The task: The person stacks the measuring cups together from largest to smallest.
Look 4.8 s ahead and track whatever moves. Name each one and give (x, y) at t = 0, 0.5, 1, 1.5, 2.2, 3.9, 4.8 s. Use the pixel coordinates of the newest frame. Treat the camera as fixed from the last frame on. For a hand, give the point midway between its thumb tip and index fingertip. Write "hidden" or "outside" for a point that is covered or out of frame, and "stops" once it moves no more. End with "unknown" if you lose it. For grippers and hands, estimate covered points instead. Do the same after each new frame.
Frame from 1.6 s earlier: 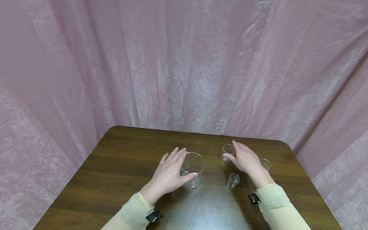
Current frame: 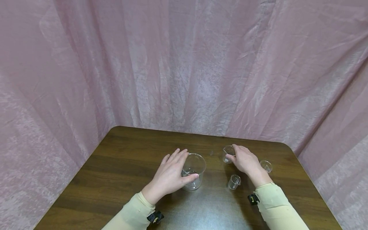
medium clear glass measuring cup: (229, 154) (229, 154) (229, 155) (229, 155) (227, 154) (218, 153) (212, 153)
right hand: (228, 150) (229, 150) (228, 153) (228, 153) (227, 150) (218, 151) (211, 152)

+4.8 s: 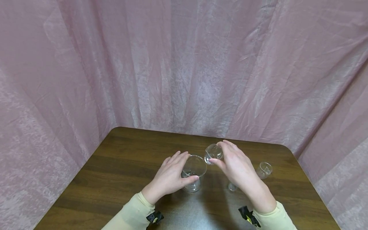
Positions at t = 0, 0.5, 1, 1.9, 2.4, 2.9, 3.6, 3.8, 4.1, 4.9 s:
medium clear glass measuring cup: (213, 154) (209, 155) (205, 156) (199, 161) (198, 165) (197, 166) (195, 168) (195, 169) (195, 169) (194, 172)
right hand: (212, 153) (207, 154) (203, 156) (198, 160) (196, 163) (196, 164) (194, 165) (194, 166) (193, 167) (192, 169)

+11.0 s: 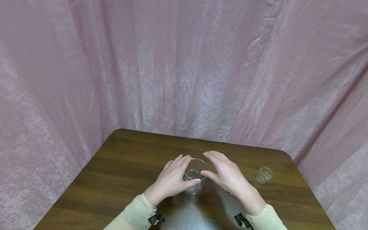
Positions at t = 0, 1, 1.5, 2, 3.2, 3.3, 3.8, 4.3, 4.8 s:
right hand: (200, 162) (212, 160) (217, 160) (224, 160) (236, 160) (237, 160) (242, 160) (247, 160) (252, 160)

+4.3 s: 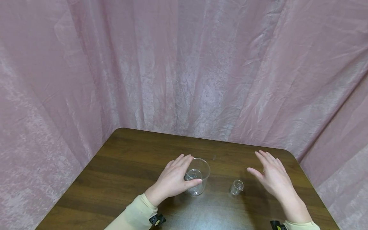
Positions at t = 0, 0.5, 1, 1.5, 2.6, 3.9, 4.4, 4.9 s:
right hand: (249, 160) (255, 160) (261, 160) (265, 163) (268, 166) (265, 170) stops

